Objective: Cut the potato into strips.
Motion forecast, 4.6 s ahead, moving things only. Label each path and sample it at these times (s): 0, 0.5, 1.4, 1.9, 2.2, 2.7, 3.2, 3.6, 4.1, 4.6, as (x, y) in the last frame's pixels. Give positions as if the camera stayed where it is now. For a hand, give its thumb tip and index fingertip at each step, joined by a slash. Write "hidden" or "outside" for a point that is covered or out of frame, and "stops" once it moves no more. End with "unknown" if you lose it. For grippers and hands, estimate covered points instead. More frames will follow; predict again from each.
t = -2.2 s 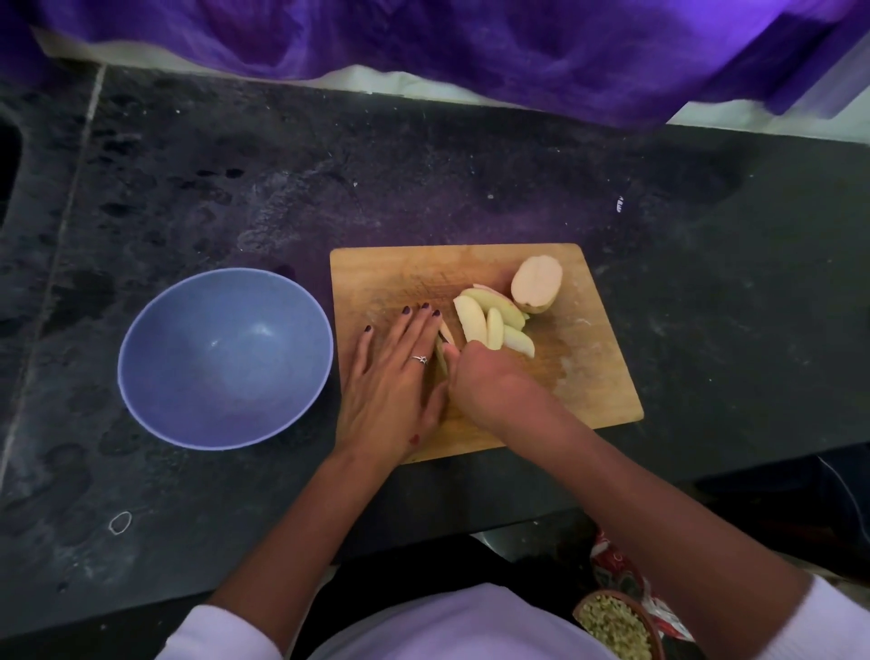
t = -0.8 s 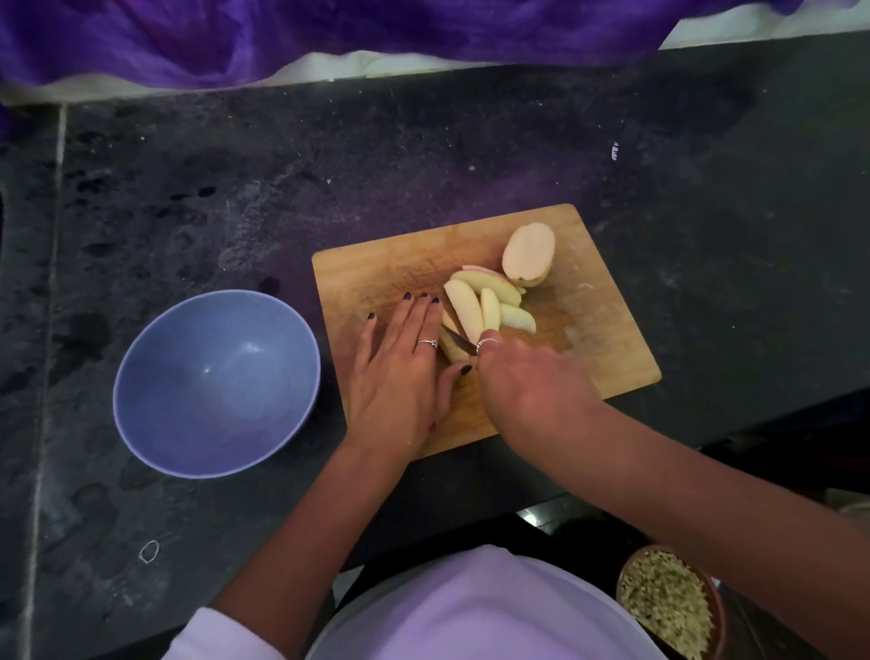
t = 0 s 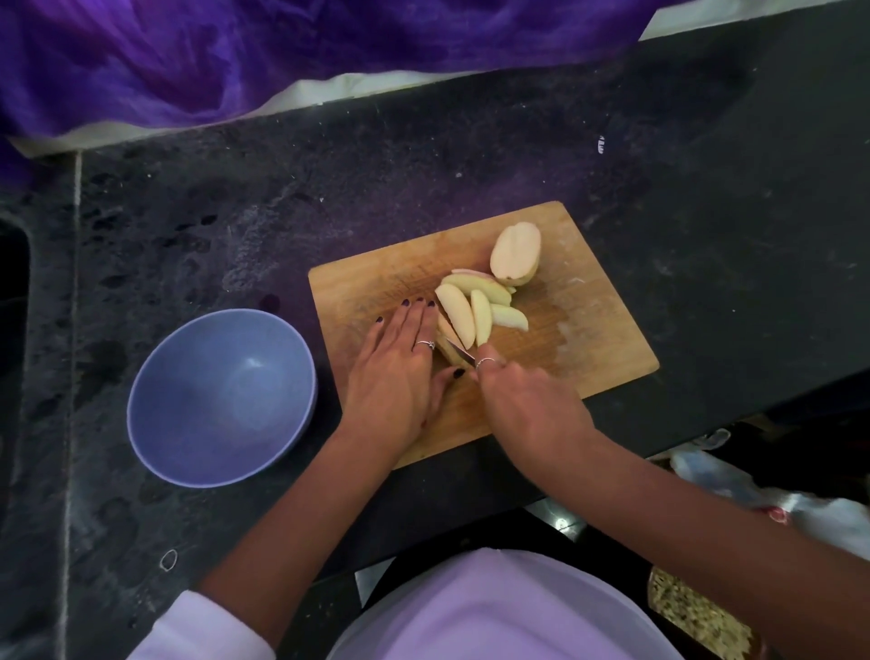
small black-handled knife: (468, 358) (485, 376) (491, 384) (486, 329) (519, 311) (479, 335) (462, 338) (458, 328) (465, 338) (509, 396)
unpeeled potato half: (515, 253) (515, 253) (515, 253) (523, 251) (556, 239) stops
pile of potato slices: (478, 306) (478, 306) (478, 306) (495, 295) (525, 278) (521, 285) stops
left hand: (454, 351)/(432, 286) (461, 352)/(440, 285) (461, 363)/(426, 297) (449, 372)/(405, 308) (458, 371)/(418, 303) (452, 363)/(427, 311) (454, 352)/(427, 298) (452, 348)/(425, 296) stops
right hand: (485, 382)/(477, 359) (491, 388)/(495, 385) (498, 400)/(504, 393) (490, 335)/(496, 332) (523, 315)/(528, 319) (488, 371)/(478, 349) (474, 369)/(456, 334) (476, 349)/(450, 316) (499, 367)/(481, 358) (555, 432)/(517, 403)

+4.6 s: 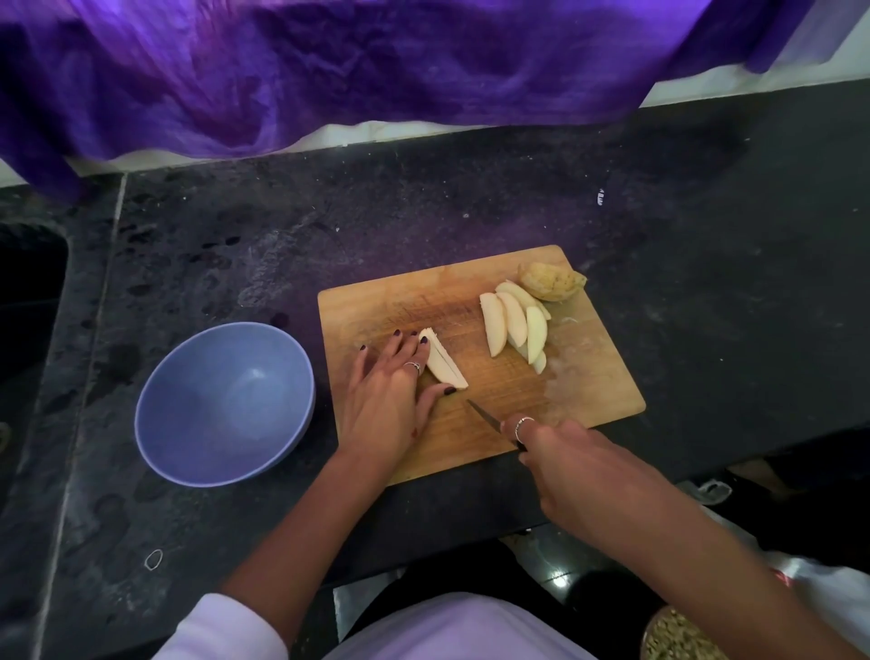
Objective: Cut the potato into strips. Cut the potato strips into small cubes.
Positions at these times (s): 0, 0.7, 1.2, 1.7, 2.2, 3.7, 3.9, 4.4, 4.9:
small black-handled knife: (495, 423) (454, 371) (444, 358) (444, 355) (466, 391) (502, 366) (475, 367) (443, 352) (461, 353)
long potato piece: (443, 361) (440, 362) (439, 360) (441, 363) (439, 358) (425, 361) stops
left hand: (446, 370)/(423, 325) (436, 378)/(430, 350) (433, 369)/(430, 341) (432, 372)/(430, 345) (431, 373)/(427, 344) (419, 369)/(408, 372) (420, 372)/(406, 371) (417, 372)/(413, 375) (420, 375)/(417, 375)
right hand: (537, 461)/(502, 431) (473, 396)/(448, 361) (470, 399)/(455, 374) (469, 378)/(454, 371) (494, 421)/(464, 392) (518, 400)/(499, 343) (497, 399)/(469, 356) (481, 383)/(445, 336) (502, 402)/(469, 349)

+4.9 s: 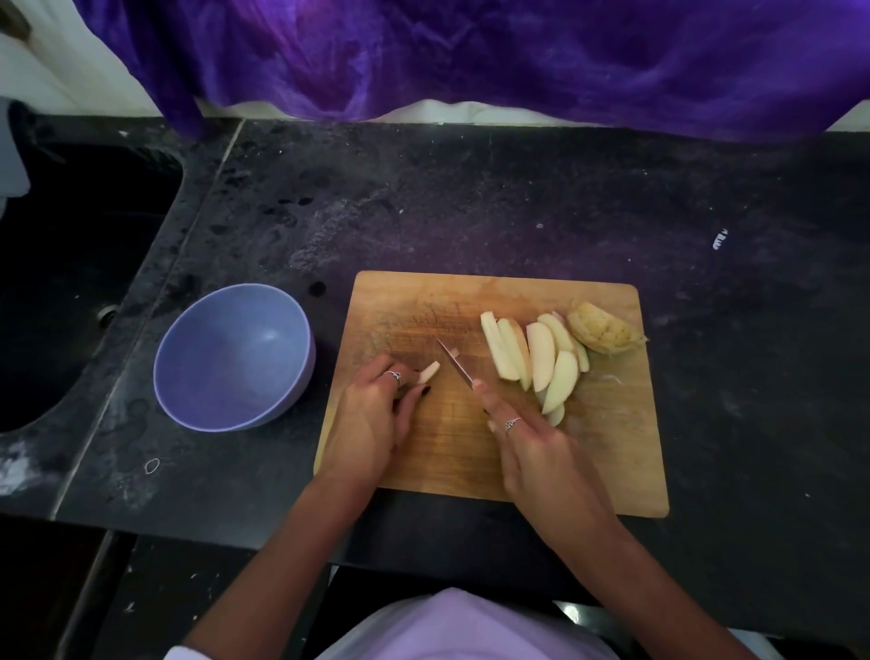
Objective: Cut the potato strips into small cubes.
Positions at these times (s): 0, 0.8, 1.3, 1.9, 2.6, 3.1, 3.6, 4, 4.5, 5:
small black-handled knife: (468, 378) (434, 368) (442, 384) (456, 377) (429, 382) (436, 396) (432, 404) (432, 410) (423, 408) (424, 417)
long potato piece: (427, 373) (425, 373) (415, 385) (415, 385) (416, 384) (409, 387) (415, 386) (412, 390) stops
left hand: (422, 386)/(419, 384) (421, 385)/(417, 385) (415, 389)/(412, 373) (412, 387)/(409, 380) (416, 390)/(414, 384) (410, 395)/(408, 382) (411, 388)/(407, 388) (406, 391)/(406, 384) stops
right hand: (498, 443)/(473, 378) (470, 428)/(434, 363) (474, 446)/(452, 388) (483, 440)/(461, 369) (472, 432)/(439, 384) (458, 420)/(441, 392) (448, 417)/(429, 395) (448, 430)/(428, 395) (434, 418)/(417, 392) (437, 426)/(422, 402)

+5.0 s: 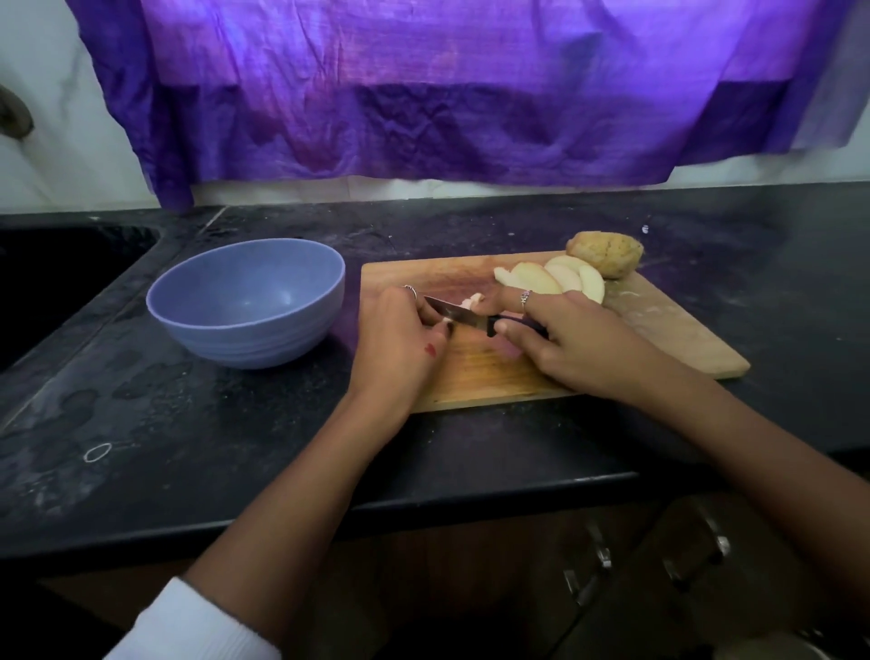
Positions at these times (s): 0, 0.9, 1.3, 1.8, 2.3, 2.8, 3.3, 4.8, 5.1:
small black-handled knife: (477, 321) (485, 327) (479, 329) (508, 302) (548, 306) (575, 284) (590, 280) (594, 282) (580, 291)
pale potato strip: (508, 279) (508, 279) (508, 279) (508, 279) (508, 279) (508, 279) (508, 279) (521, 313) (439, 340)
bunch of small potato cubes: (472, 301) (472, 301) (472, 301) (472, 301) (480, 296) (487, 291) hidden hidden (456, 284)
left hand: (442, 314)/(446, 320) (435, 316)/(441, 323) (432, 314)/(441, 323) (444, 319)/(440, 328) (488, 294)/(479, 283) (498, 307)/(486, 273) (495, 268)/(500, 257) (510, 277)/(497, 262) (421, 338)/(414, 336)
right hand: (496, 320)/(471, 308) (501, 330)/(483, 311) (489, 332)/(471, 310) (522, 312)/(499, 284) (562, 315)/(540, 291) (598, 294)/(576, 267) (610, 291)/(591, 264) (613, 294)/(598, 269) (591, 313)/(586, 275)

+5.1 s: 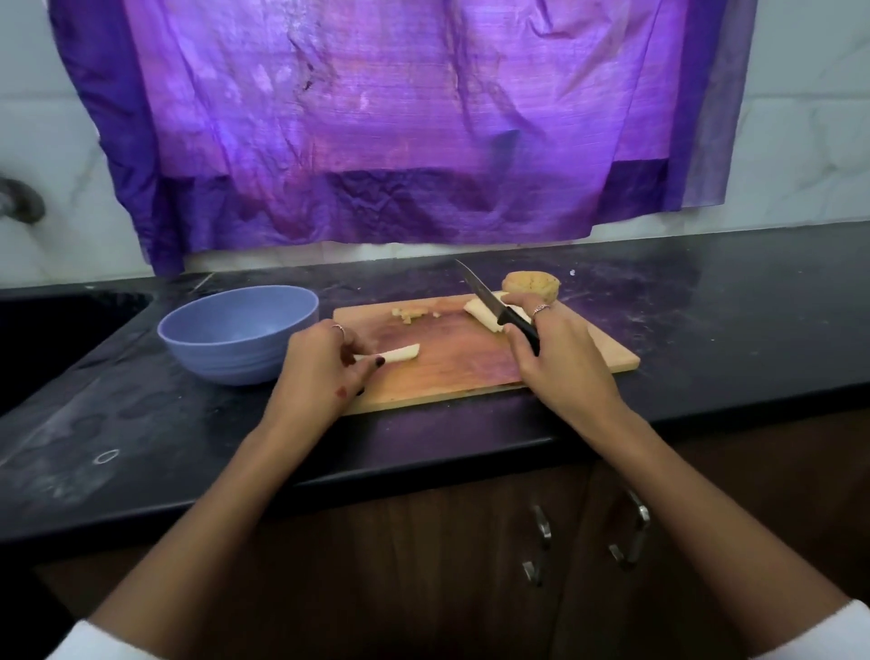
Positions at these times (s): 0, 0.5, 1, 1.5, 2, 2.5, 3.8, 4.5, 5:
small black-handled knife: (499, 309) (448, 361) (445, 358) (443, 353) (425, 353) (442, 347) (420, 355) stops
left hand: (380, 355)/(375, 354) (383, 362)/(373, 369) (383, 366)/(374, 368) (383, 367)/(373, 371) (383, 367)/(373, 374) (383, 365)/(375, 372) (385, 361)/(373, 370) (388, 359)/(377, 369) (377, 364)/(365, 374)
right hand: (508, 324)/(502, 297) (460, 363)/(458, 357) (450, 358)/(452, 358) (452, 355)/(457, 355) (440, 352)/(428, 343) (449, 348)/(443, 334) (429, 352)/(424, 343) (429, 357)/(422, 350) (440, 357)/(434, 346)

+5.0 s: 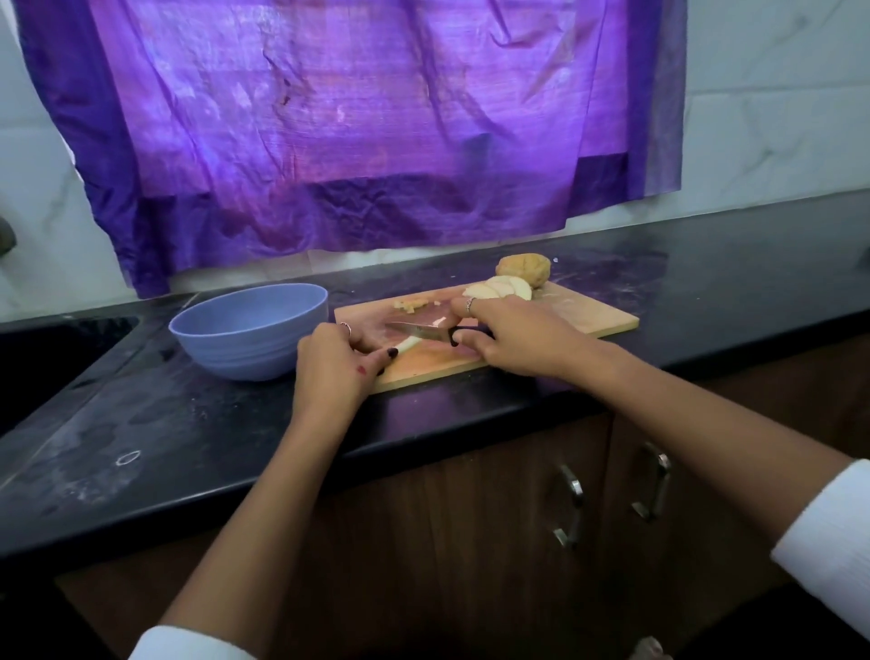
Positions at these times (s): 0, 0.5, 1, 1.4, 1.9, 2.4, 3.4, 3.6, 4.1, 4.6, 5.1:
small black-handled knife: (439, 333) (429, 336) (451, 329) (433, 334) (440, 336) (436, 330) (432, 333) (431, 340) (423, 342) (426, 331) (415, 347)
left hand: (393, 345)/(383, 356) (394, 346)/(386, 355) (404, 345)/(396, 352) (405, 345)/(400, 350) (407, 345)/(407, 352) (407, 345)/(400, 352) (409, 346)/(405, 351) (407, 344)/(409, 346) (400, 342)/(393, 349) (395, 341)/(396, 348) (387, 341)/(389, 342)
right hand: (456, 330)/(447, 322) (447, 336)/(433, 326) (467, 321)/(457, 325) (438, 332)/(447, 335) (455, 334)/(434, 322) (443, 336)/(426, 321) (439, 336)/(423, 323) (438, 340)/(426, 329) (433, 343)/(420, 332) (435, 330)/(430, 325) (423, 345)/(416, 335)

